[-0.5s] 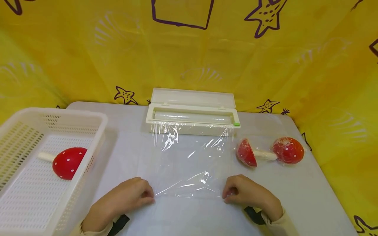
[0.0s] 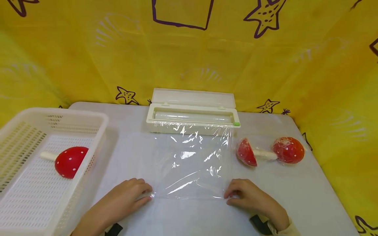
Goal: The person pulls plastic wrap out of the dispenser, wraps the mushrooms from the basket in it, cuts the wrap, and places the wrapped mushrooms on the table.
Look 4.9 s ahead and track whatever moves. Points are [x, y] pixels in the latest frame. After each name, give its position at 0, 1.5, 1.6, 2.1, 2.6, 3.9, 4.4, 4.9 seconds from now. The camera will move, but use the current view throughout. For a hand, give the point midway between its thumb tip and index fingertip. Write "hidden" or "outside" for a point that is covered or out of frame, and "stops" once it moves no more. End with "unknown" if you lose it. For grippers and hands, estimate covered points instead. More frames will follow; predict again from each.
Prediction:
left hand: [148, 200] [76, 152] [73, 149] [73, 147] [74, 158] [70, 162] [67, 164] [66, 161]

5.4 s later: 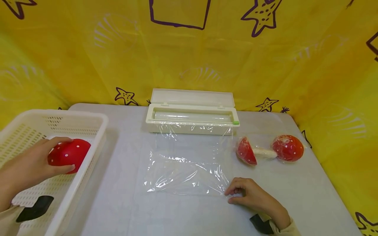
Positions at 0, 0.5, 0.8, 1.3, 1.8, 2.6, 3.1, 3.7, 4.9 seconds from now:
red toy mushroom with white dots: [68, 155] [67, 148] [65, 143] [83, 134] [111, 124] [170, 127] [187, 135] [196, 150] [197, 158]
left hand: [68, 157] [64, 150] [62, 146] [78, 135] [108, 124] [168, 125] [187, 133] [197, 152] [198, 159]

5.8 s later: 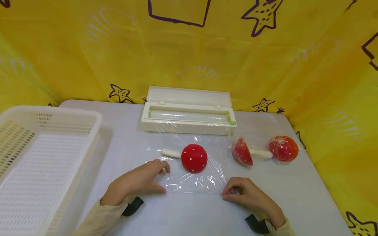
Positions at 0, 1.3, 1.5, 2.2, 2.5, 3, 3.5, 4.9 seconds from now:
red toy mushroom with white dots: [191, 158] [191, 158] [191, 158] [193, 144] [194, 144] [193, 148] [192, 148] [196, 136]
clear plastic wrap sheet: [188, 165] [187, 151] [187, 149] [188, 141] [190, 141] [190, 144] [190, 144] [192, 136]
left hand: [163, 184] [150, 159] [150, 153] [155, 132] [159, 131] [168, 144] [171, 151] [173, 143]
right hand: [222, 198] [227, 169] [227, 160] [224, 138] [224, 137] [212, 144] [203, 154] [204, 139]

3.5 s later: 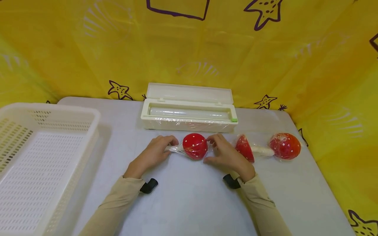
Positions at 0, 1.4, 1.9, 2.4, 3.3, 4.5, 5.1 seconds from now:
red toy mushroom with white dots: [193, 146] [196, 134] [197, 135] [198, 135] [199, 125] [202, 114] [204, 119]
clear plastic wrap sheet: [190, 143] [191, 134] [192, 133] [192, 132] [193, 124] [195, 114] [196, 117]
left hand: [171, 149] [173, 141] [173, 140] [174, 138] [174, 126] [176, 113] [174, 119]
right hand: [203, 152] [205, 137] [204, 138] [203, 138] [206, 127] [210, 116] [212, 120]

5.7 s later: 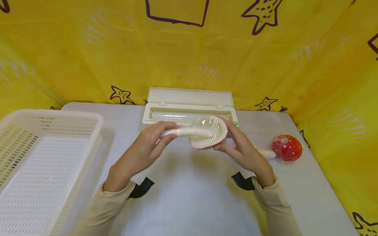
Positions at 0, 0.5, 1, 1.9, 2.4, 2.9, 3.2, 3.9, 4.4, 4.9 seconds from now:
red toy mushroom with white dots: [204, 132] [198, 142] [196, 146] [199, 144] stops
clear plastic wrap sheet: [197, 130] [191, 141] [189, 143] stops
left hand: [175, 133] [175, 143] [174, 147] [170, 148] [167, 144] [172, 141] [178, 137] [213, 125] [228, 123] [232, 122]
right hand: [212, 133] [207, 143] [204, 145] [209, 146] [221, 134] [230, 125] [230, 121] stops

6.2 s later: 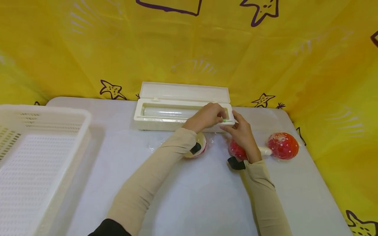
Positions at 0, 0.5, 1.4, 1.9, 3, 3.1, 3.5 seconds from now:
green sliding cutter tab: [224, 120] [218, 119] [210, 119] [202, 119] [182, 118] [179, 119] [165, 117]
left hand: [222, 120] [216, 120] [208, 120] [200, 119] [180, 119] [176, 119] [162, 118]

